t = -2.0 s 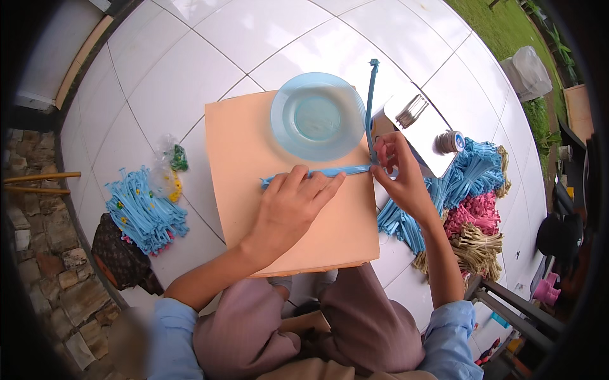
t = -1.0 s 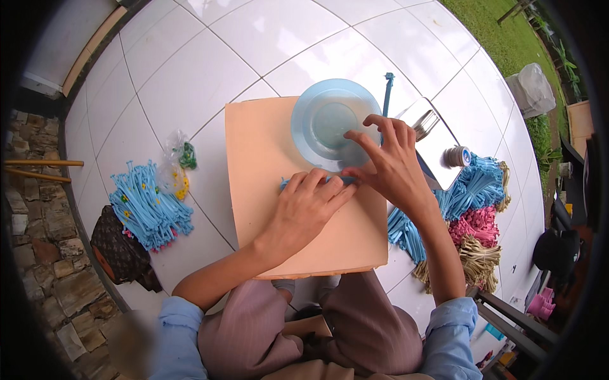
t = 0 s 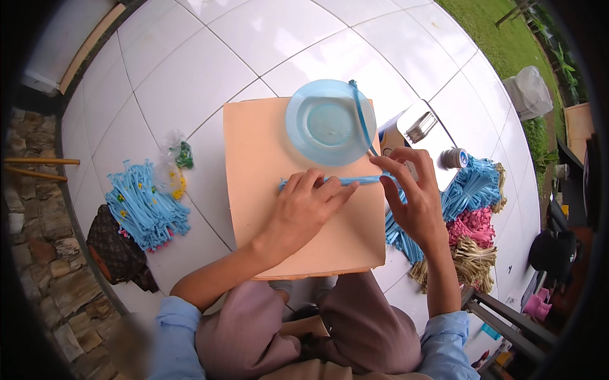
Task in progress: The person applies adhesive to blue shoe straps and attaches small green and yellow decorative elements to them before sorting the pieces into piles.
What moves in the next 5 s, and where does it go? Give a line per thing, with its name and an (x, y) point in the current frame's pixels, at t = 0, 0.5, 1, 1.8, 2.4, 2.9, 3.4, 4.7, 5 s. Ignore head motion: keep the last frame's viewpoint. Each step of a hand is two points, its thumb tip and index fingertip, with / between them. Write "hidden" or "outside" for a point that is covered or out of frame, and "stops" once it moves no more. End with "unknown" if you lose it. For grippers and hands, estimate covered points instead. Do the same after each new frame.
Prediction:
blue knotted shoe strap: (375, 179) (369, 180) (371, 180) (363, 180) (378, 176) (402, 235) (330, 185) (345, 191) (345, 191)
blue and white metal adhesive can: (422, 141) (422, 141) (422, 141) (422, 141) (422, 141) (422, 141) (422, 141) (410, 150) (410, 149)
small round can cap: (461, 158) (461, 158) (461, 158) (461, 158) (461, 158) (461, 158) (461, 158) (457, 154) (497, 176)
left hand: (324, 202)/(355, 183) (320, 203)/(352, 182) (320, 202)/(352, 181) (324, 201)/(350, 184) (322, 195)/(336, 181) (303, 222)/(311, 226) (297, 224)/(283, 187) (428, 169)/(438, 138) (425, 167)/(435, 136)
right hand: (381, 180)/(377, 159) (379, 201)/(368, 180) (382, 201)/(369, 181) (352, 163)/(362, 135) (387, 171)/(398, 160) (413, 237)/(439, 211) (340, 183)/(338, 161) (442, 157)/(451, 143) (475, 174)/(489, 165)

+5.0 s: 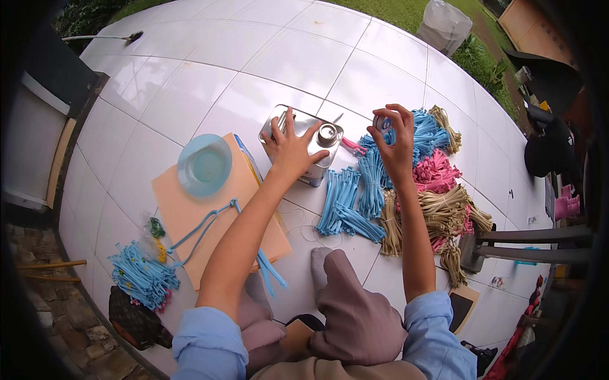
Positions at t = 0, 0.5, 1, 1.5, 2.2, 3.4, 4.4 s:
blue and white metal adhesive can: (303, 147) (309, 147) (309, 145) (339, 86) (116, 203) (126, 179) (127, 176)
small round can cap: (383, 123) (373, 154) (363, 180) (354, 201) stops
left hand: (329, 154)/(323, 124) (314, 145)/(307, 114) (291, 133)/(280, 121) outside/(189, 4) (110, 241)/(132, 196) (85, 195)/(80, 182) (80, 188)/(74, 176)
right hand: (371, 135)/(378, 118) (343, 196)/(366, 172) (314, 172)/(354, 126) (342, 116)/(496, 33) (94, 193)/(191, 99) (176, 174)/(198, 167) (174, 175)/(199, 173)

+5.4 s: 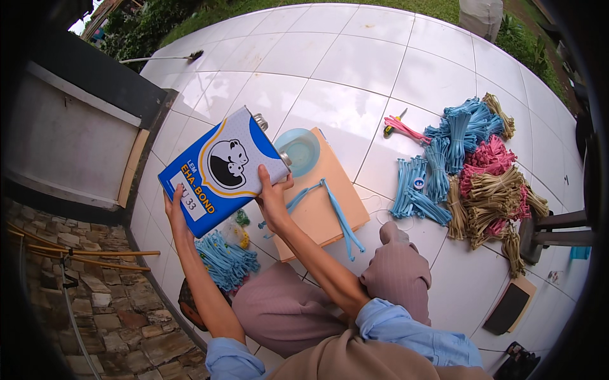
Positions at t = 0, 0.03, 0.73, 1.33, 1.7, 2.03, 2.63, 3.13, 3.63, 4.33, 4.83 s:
blue and white metal adhesive can: (225, 171) (225, 171) (222, 174) (192, 162) (194, 130) (314, 97) (381, 125) (369, 136) (371, 141) stops
left hand: (180, 185)/(174, 179) (180, 185)/(174, 179) (183, 200)/(188, 191) (201, 201)/(209, 187) (219, 177)/(226, 171) (241, 102)/(247, 97) (358, 117)/(337, 108) (351, 136)/(334, 128) (355, 141)/(337, 129) (416, 184)/(413, 173) (416, 183)/(414, 177)

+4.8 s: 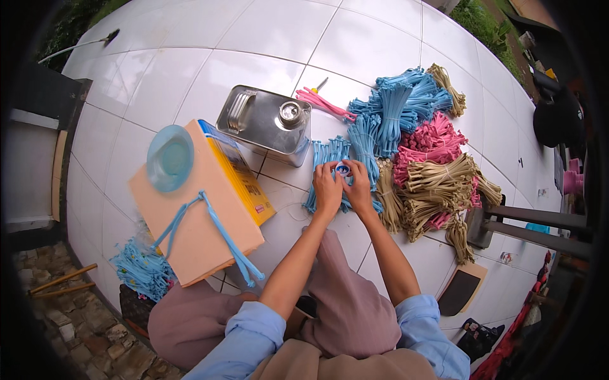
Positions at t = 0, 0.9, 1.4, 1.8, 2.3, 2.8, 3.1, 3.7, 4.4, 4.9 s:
blue knotted shoe strap: (202, 196) (202, 196) (202, 196) (202, 196) (208, 194) (203, 218) (184, 194) (196, 253) (245, 177) (244, 170)
small round can cap: (343, 171) (295, 107) stops
left hand: (336, 171)/(334, 163) (293, 106)/(284, 105) (253, 91)/(242, 94) (140, 209)/(150, 219) (184, 209)/(180, 207) (147, 222)/(135, 214) (83, 238)/(116, 201) (88, 261)/(92, 238) (188, 221)/(198, 206) (189, 217)/(203, 197)
right hand: (340, 177)/(344, 159) (296, 120)/(296, 98) (288, 110)/(294, 80) (171, 185)/(173, 176) (209, 199)/(191, 193) (191, 208)/(188, 182) (168, 219)/(164, 185) (201, 246)/(207, 238) (246, 176)/(245, 147) (239, 166)/(239, 145)

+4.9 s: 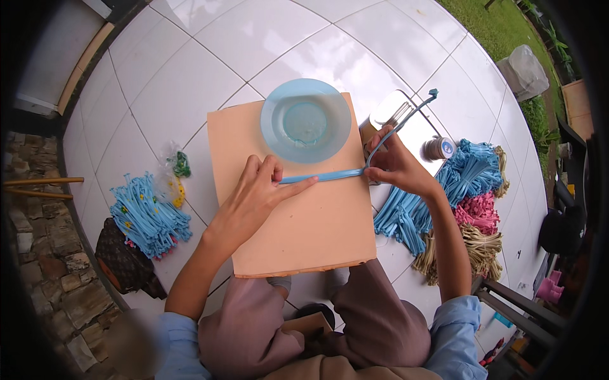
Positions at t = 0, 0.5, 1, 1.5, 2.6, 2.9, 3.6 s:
blue knotted shoe strap: (363, 172) (364, 171) (367, 170) (365, 171) (364, 170) (357, 171) (346, 173)
left hand: (279, 196)/(314, 183) (290, 201)/(315, 180) (316, 212)/(328, 179) (329, 214)/(346, 176) (328, 212)/(343, 177) (331, 210)/(341, 177) (336, 209)/(339, 175)
right hand: (368, 168)/(375, 147) (368, 170)/(372, 145) (371, 169)/(370, 140) (369, 170)/(367, 139) (368, 167)/(370, 149) (360, 157)/(354, 135) (349, 147)/(330, 137)

